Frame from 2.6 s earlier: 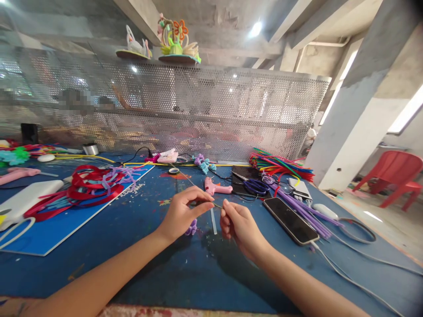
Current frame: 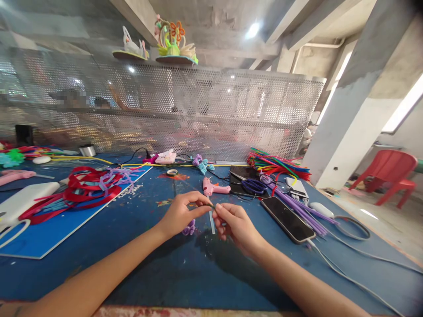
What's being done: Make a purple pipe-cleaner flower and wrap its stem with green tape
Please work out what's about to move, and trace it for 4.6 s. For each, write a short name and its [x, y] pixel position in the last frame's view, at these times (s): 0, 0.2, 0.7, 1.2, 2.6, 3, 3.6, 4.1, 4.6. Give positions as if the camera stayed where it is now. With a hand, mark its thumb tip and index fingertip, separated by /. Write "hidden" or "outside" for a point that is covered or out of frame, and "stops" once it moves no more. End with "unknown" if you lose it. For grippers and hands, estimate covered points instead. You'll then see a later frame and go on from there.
right hand: [214, 205]/[212, 220] [211, 210]/[213, 213] [216, 204]/[216, 216] [215, 208]/[216, 214] [212, 214]/[214, 213] [213, 208]/[212, 219] [213, 208]/[212, 223] [216, 214]/[215, 219] [211, 213]/[215, 214]

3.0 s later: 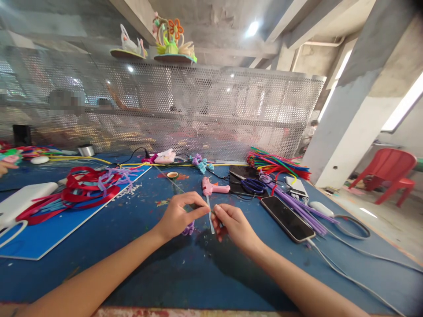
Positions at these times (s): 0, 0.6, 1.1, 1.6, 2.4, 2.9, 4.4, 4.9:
left hand: [208, 208]/[207, 213] [209, 207]/[208, 213] [210, 208]/[207, 214] [210, 208]/[207, 212] [208, 201]/[208, 203] [207, 201]/[205, 208] [208, 204]/[206, 211] [208, 205]/[208, 209]

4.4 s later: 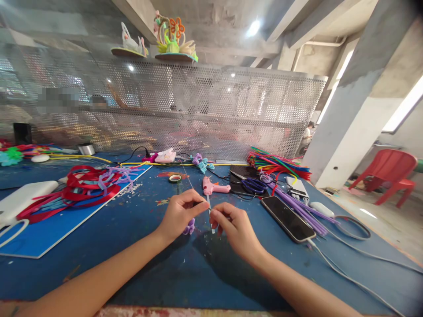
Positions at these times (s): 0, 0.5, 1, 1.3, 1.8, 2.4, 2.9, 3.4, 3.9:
thin wire stem wrapped in green tape: [208, 206] [207, 205] [205, 205] [205, 205] [206, 204] [205, 201] [203, 196] stops
left hand: [208, 204]/[206, 210] [209, 205]/[209, 209] [209, 204]/[207, 208] [209, 204]/[207, 209] [208, 202]/[206, 206] [206, 199]/[205, 202] [203, 196]/[202, 198] [200, 191]/[198, 194] [201, 192]/[198, 192]
right hand: [211, 211]/[212, 221] [210, 210]/[214, 217] [209, 212]/[213, 215] [213, 211]/[216, 210] [215, 202]/[214, 219] [216, 202]/[214, 216] [217, 202]/[217, 216] [218, 206]/[218, 209] [220, 199]/[220, 212]

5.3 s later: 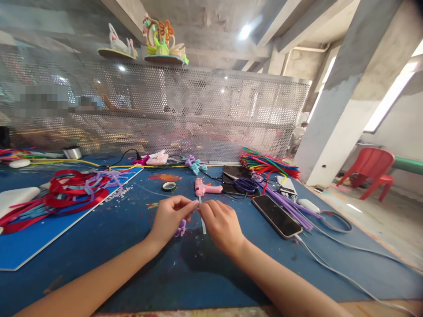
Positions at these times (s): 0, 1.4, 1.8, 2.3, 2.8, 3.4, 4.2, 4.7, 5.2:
thin wire stem wrapped in green tape: [198, 203] [197, 202] [196, 203] [196, 198] [195, 197] [195, 197] [192, 196] [192, 201] [194, 197]
left hand: [198, 201]/[194, 209] [197, 201]/[198, 202] [196, 200]/[195, 205] [196, 199]/[196, 201] [194, 197]/[193, 198] [193, 198]/[193, 198] [191, 196]/[189, 199] [191, 194]/[188, 201] [194, 198]/[194, 198]
right hand: [202, 208]/[204, 216] [204, 208]/[204, 216] [204, 212]/[205, 215] [207, 210]/[208, 207] [207, 205]/[207, 209] [210, 201]/[209, 213] [209, 200]/[212, 211] [201, 214]/[203, 217] [211, 199]/[210, 213]

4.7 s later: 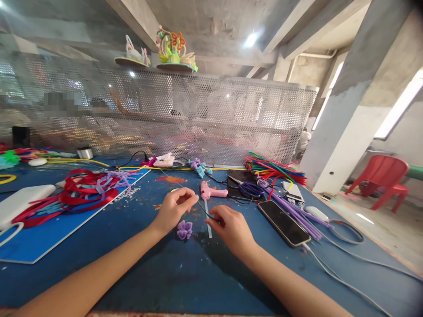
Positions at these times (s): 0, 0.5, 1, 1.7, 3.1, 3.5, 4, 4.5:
left hand: [200, 197]/[196, 204] [202, 200]/[201, 200] [201, 198]/[200, 198] [198, 196]/[199, 197] [194, 191]/[191, 196] [195, 192]/[192, 198] [207, 206]/[202, 213] [206, 210]/[205, 215]
right hand: [208, 217]/[210, 220] [219, 202]/[217, 216] [219, 205]/[219, 210] [219, 201]/[221, 218] [225, 206]/[224, 214] [213, 210]/[215, 216] [205, 214]/[209, 216] [209, 215]/[204, 218]

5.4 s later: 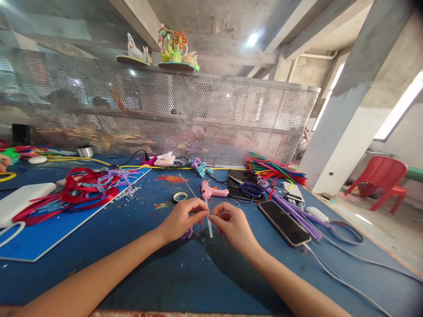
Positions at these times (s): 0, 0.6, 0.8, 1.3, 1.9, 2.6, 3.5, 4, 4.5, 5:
thin wire stem wrapped in green tape: [202, 205] [204, 205] [205, 206] [205, 207] [205, 209] [202, 211] [205, 211] [206, 205] [207, 206] [239, 187]
left hand: [209, 212]/[208, 216] [209, 209]/[209, 211] [209, 209]/[209, 212] [208, 208]/[208, 208] [208, 210]/[208, 211] [210, 212]/[208, 216] [208, 211]/[207, 214] [207, 207]/[207, 208] [206, 207]/[206, 208] [191, 199]/[188, 202]
right hand: [208, 216]/[213, 218] [209, 215]/[213, 215] [208, 215]/[214, 217] [210, 213]/[208, 219] [210, 214]/[208, 219] [210, 216]/[207, 223] [212, 216]/[204, 219] [214, 212]/[212, 217] [212, 212]/[216, 217] [241, 189]/[239, 196]

